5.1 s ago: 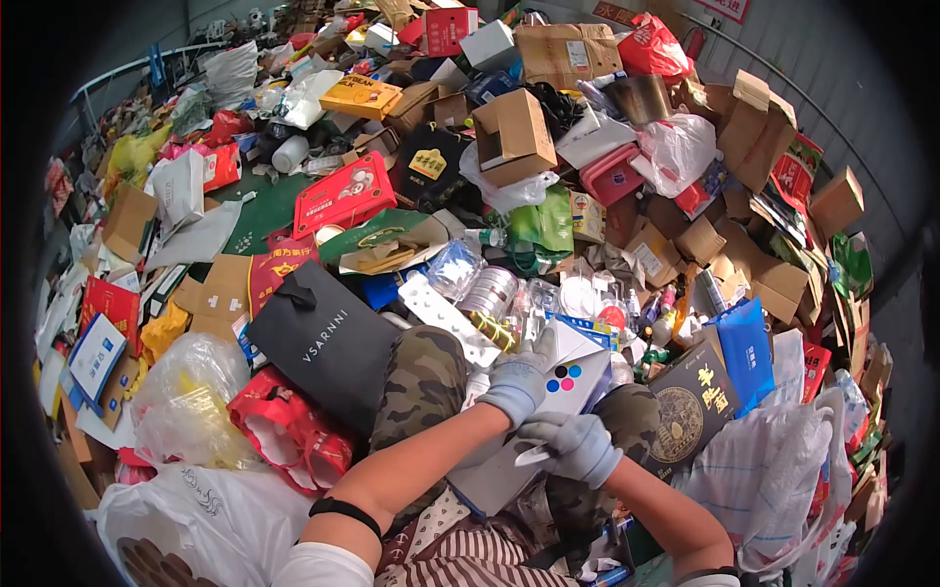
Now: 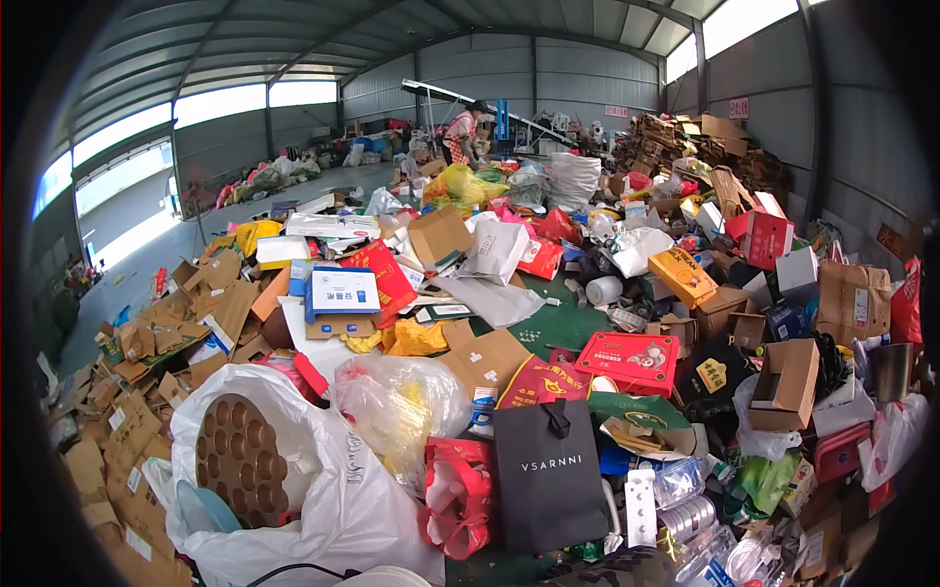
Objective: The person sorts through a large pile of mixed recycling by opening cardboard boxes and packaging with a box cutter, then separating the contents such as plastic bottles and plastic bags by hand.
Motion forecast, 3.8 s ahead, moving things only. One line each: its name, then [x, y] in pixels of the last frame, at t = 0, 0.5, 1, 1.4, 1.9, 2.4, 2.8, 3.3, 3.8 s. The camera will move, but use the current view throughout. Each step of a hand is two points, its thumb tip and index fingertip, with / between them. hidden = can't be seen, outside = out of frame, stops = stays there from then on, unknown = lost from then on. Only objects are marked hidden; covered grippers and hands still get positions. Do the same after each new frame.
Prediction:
blue and white printed carton: hidden hidden outside outside outside [649, 564] [638, 584] [647, 573] [653, 529]
knife with a pale handle: hidden hidden hidden outside outside outside outside outside [572, 482]

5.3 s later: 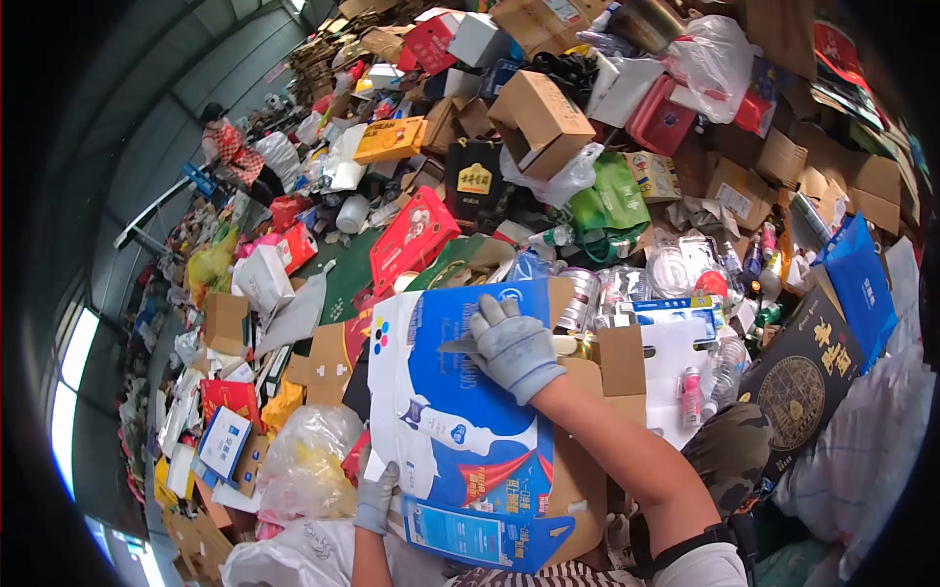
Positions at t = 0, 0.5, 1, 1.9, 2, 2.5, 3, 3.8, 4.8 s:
blue and white printed carton: [470, 426] [350, 480] [318, 502] hidden hidden hidden hidden hidden hidden
knife with a pale handle: [461, 348] hidden hidden hidden [676, 355] hidden hidden [655, 433] [682, 437]
long folded brown cardboard insert: [620, 374] [620, 374] [620, 374] [620, 374] [626, 428] [588, 344] [258, 379] hidden hidden
short white molded packing strip: hidden hidden hidden hidden hidden hidden [605, 472] [606, 419] [610, 404]
gold plastic packaging piece: hidden hidden hidden [584, 355] [584, 355] [584, 355] [584, 355] [584, 355] [582, 320]
left hand: [398, 465]/[382, 449] [320, 522]/[332, 507] [284, 514]/[297, 496] [579, 403]/[580, 405] [594, 425]/[600, 435] [582, 370]/[575, 365] [223, 389]/[236, 379] [343, 306]/[346, 300] [596, 327]/[585, 318]
right hand: [472, 342]/[476, 328] [496, 376]/[495, 355] [625, 351]/[636, 343] [683, 365]/[680, 363] [668, 377]/[666, 373] [633, 429]/[664, 388] [552, 416]/[565, 415] [605, 477]/[603, 466] [616, 465]/[616, 456]

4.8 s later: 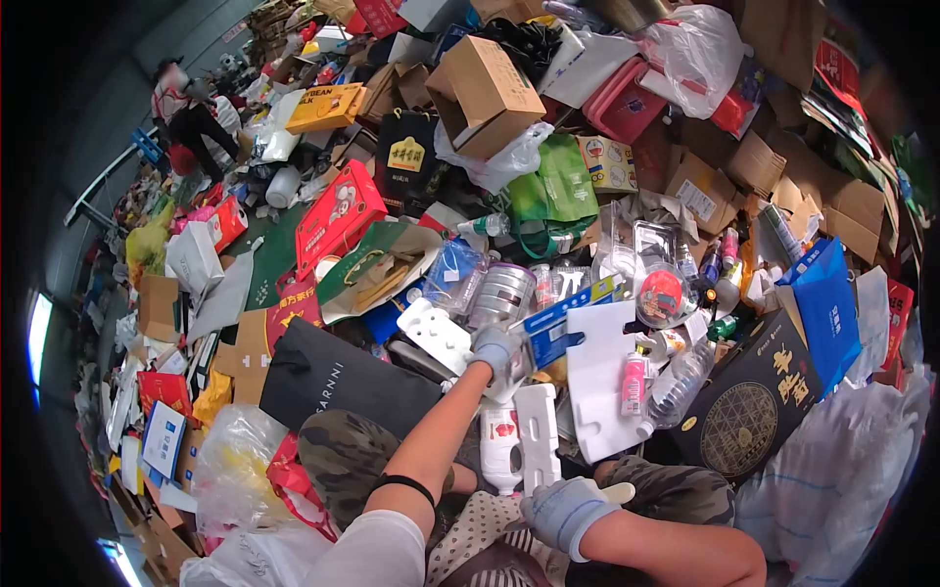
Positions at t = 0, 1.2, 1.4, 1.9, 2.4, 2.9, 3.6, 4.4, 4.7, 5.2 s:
knife with a pale handle: [615, 495] hidden hidden hidden [589, 520] [593, 546] [531, 559] [531, 561] [534, 557] hidden
brown cardboard milk box with green logo: [483, 95] hidden hidden [573, 401] [545, 447] [550, 457] [552, 493] [549, 476] [551, 475] [520, 487]
white foam sheet: hidden hidden hidden [565, 399] [537, 438] [540, 443] [541, 429] hidden hidden [430, 366]
narrow notched white foam piece: hidden hidden hidden hidden hidden hidden hidden hidden [564, 482] [319, 335]
gold plastic packaging piece: [510, 332] [501, 349] [501, 349] [501, 349] [501, 349] [501, 349] [501, 349] [501, 349] [501, 349] hidden

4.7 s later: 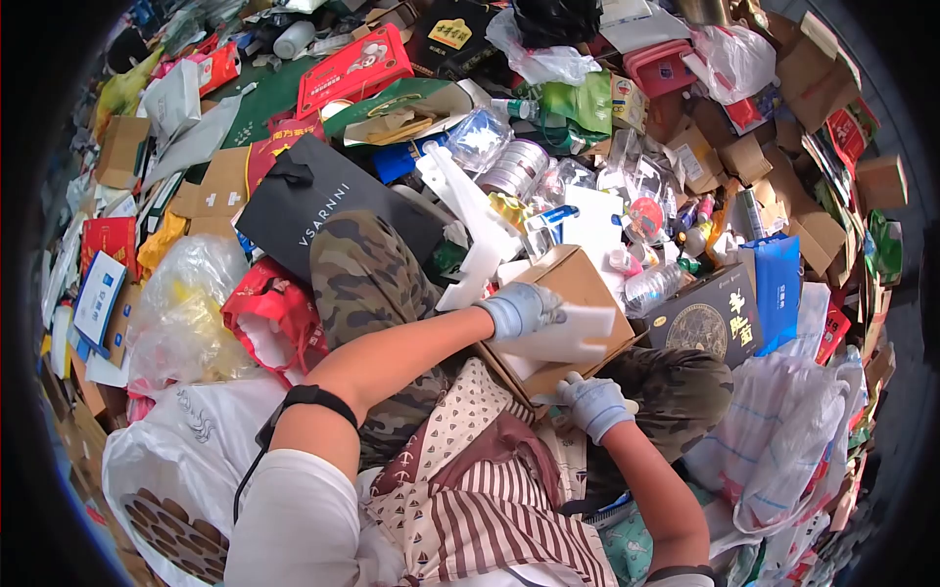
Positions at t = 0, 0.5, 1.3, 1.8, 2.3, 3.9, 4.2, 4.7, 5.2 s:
brown cardboard milk box with green logo: [558, 323] [539, 313] [530, 325] [534, 327] [532, 324] hidden [516, 301] [543, 322] [557, 314]
narrow notched white foam piece: [566, 335] [375, 130] [403, 166] stops
left hand: [549, 317]/[548, 301] [484, 176]/[490, 159] [484, 223]/[493, 243] [483, 226]/[493, 247] [479, 235]/[482, 254] unknown
right hand: [567, 404]/[569, 393] [651, 296]/[653, 279] [657, 267]/[651, 270] [598, 288]/[600, 270] [581, 308]/[583, 281] unknown

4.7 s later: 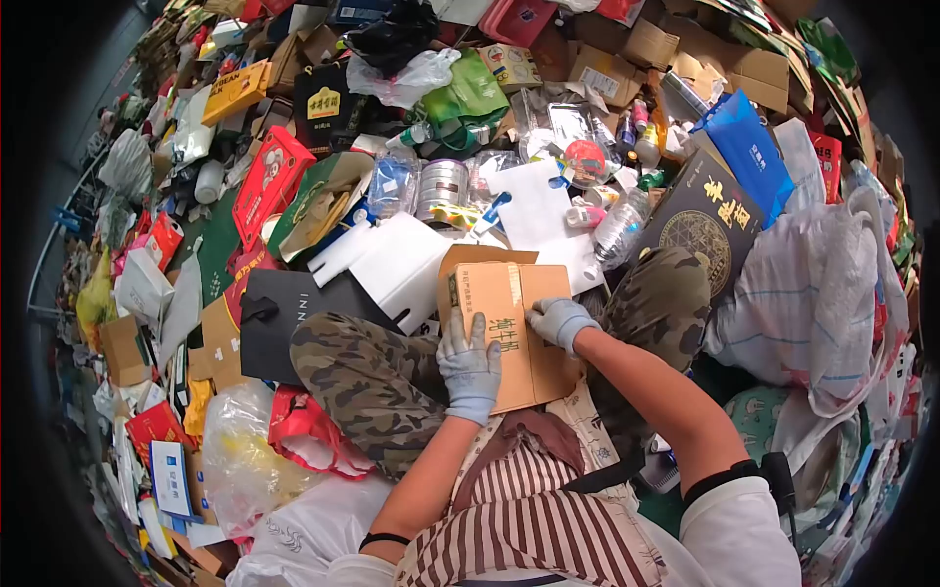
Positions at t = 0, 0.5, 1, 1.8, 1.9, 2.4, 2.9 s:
knife with a pale handle: hidden hidden [553, 331] [545, 416] [538, 402] [532, 393] [554, 378]
brown cardboard milk box with green logo: [507, 330] [506, 323] [498, 322] [502, 295] [501, 296] [494, 297] [498, 307]
left hand: [501, 348]/[476, 312] [492, 346]/[452, 300] [507, 378]/[498, 349] [477, 275]/[477, 278] [470, 276]/[474, 278] [461, 278]/[463, 280] [496, 291]/[489, 282]
right hand: [528, 314]/[535, 314] [494, 326]/[499, 327] [540, 294]/[536, 301] [540, 386]/[531, 395] [532, 372]/[525, 382] [525, 364]/[519, 370] [553, 322]/[549, 329]

